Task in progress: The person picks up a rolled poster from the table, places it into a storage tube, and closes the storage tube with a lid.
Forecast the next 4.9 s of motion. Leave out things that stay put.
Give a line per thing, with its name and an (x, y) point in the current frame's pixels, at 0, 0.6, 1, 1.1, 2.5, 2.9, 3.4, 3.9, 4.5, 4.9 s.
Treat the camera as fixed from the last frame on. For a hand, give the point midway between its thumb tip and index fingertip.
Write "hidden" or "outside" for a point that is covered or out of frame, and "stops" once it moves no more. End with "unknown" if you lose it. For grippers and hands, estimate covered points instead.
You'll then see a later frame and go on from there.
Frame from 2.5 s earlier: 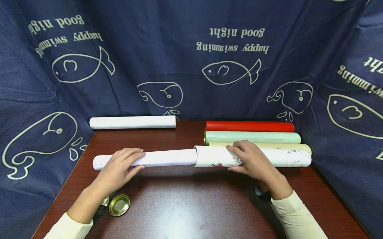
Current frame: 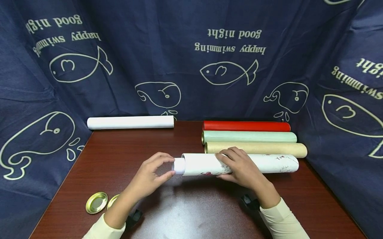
white floral storage tube: (240, 164) (240, 165) (239, 166) (239, 166) (238, 170) (238, 170) (239, 170) (242, 171) (251, 169) (261, 163)
gold metal lid: (114, 201) (114, 201) (114, 201) (114, 201) (160, 176) (179, 169) (183, 169) (186, 172) (196, 170) (207, 164)
left hand: (178, 169) (176, 173) (148, 185) (143, 187) (170, 176) (186, 169) (189, 170) (193, 172) (188, 166) (154, 137)
right hand: (220, 166) (221, 167) (221, 167) (221, 167) (219, 171) (219, 172) (220, 172) (221, 174) (229, 172) (238, 164)

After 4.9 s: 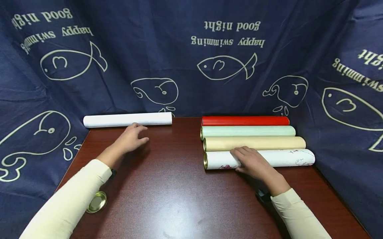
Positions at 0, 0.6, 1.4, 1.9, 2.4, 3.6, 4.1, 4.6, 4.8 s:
white floral storage tube: (260, 159) (257, 149) stops
red storage tube: (245, 121) (245, 121) (245, 121) (245, 121) (245, 121) (233, 111) (218, 112) (208, 113) (205, 113)
rolled white poster: (128, 119) (129, 120) (129, 125) (128, 131) (125, 142) (126, 153) (124, 155) stops
gold metal lid: (205, 161) (206, 151) stops
left hand: (151, 134) (139, 123) (146, 124) (143, 130) (140, 143) (144, 154) stops
right hand: (237, 160) (235, 151) (236, 143) (239, 126) (233, 118) (218, 112) (201, 114) (192, 116) (189, 118)

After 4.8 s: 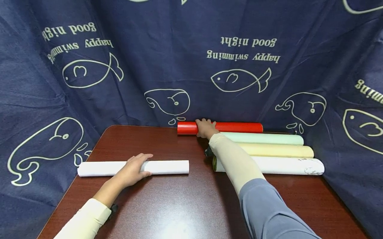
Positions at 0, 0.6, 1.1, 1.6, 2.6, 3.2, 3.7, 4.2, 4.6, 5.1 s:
red storage tube: (220, 128) (207, 123) (226, 123) (258, 143) (280, 179) (262, 181) (265, 181) (267, 181) (258, 181) (258, 181)
rolled white poster: (133, 168) (133, 168) (132, 168) (132, 160) (145, 169) (156, 176) (165, 176) (173, 176) (186, 180) (182, 178)
left hand: (155, 167) (155, 168) (153, 167) (154, 162) (171, 173) (192, 181) (188, 178) (172, 178) (188, 183) (179, 180)
right hand: (200, 129) (189, 123) (203, 124) (230, 141) (243, 177) (228, 181) (231, 180) (231, 180) (224, 182) (225, 182)

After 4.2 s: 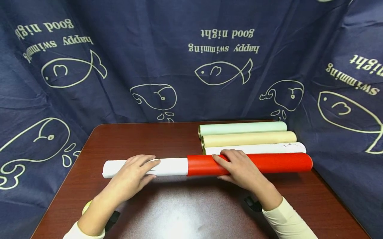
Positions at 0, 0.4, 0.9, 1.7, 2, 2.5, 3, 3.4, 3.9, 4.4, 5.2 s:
red storage tube: (250, 164) (242, 165) (242, 165) (240, 166) (240, 165) (239, 165) (240, 166) (240, 167) (240, 167) (238, 168) (236, 172)
rolled white poster: (163, 167) (175, 170) (171, 169) (169, 171) (173, 173) hidden hidden hidden hidden hidden hidden
gold metal lid: (87, 208) (87, 208) (87, 208) (87, 208) (87, 208) (87, 208) (87, 208) (87, 208) (94, 205) (109, 201) (173, 176)
left hand: (161, 169) (177, 173) (169, 171) (164, 174) (175, 175) (183, 172) (168, 173) (127, 183) (110, 205) (124, 201) (184, 175)
right hand: (219, 167) (212, 170) (213, 169) (213, 170) (212, 171) (212, 171) (214, 171) (214, 171) (214, 170) (213, 172) (211, 176)

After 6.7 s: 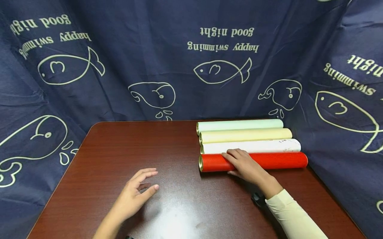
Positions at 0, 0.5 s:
red storage tube: (254, 161) (251, 148)
gold metal lid: (201, 163) (203, 151)
left hand: (161, 180) (131, 183)
right hand: (228, 163) (228, 152)

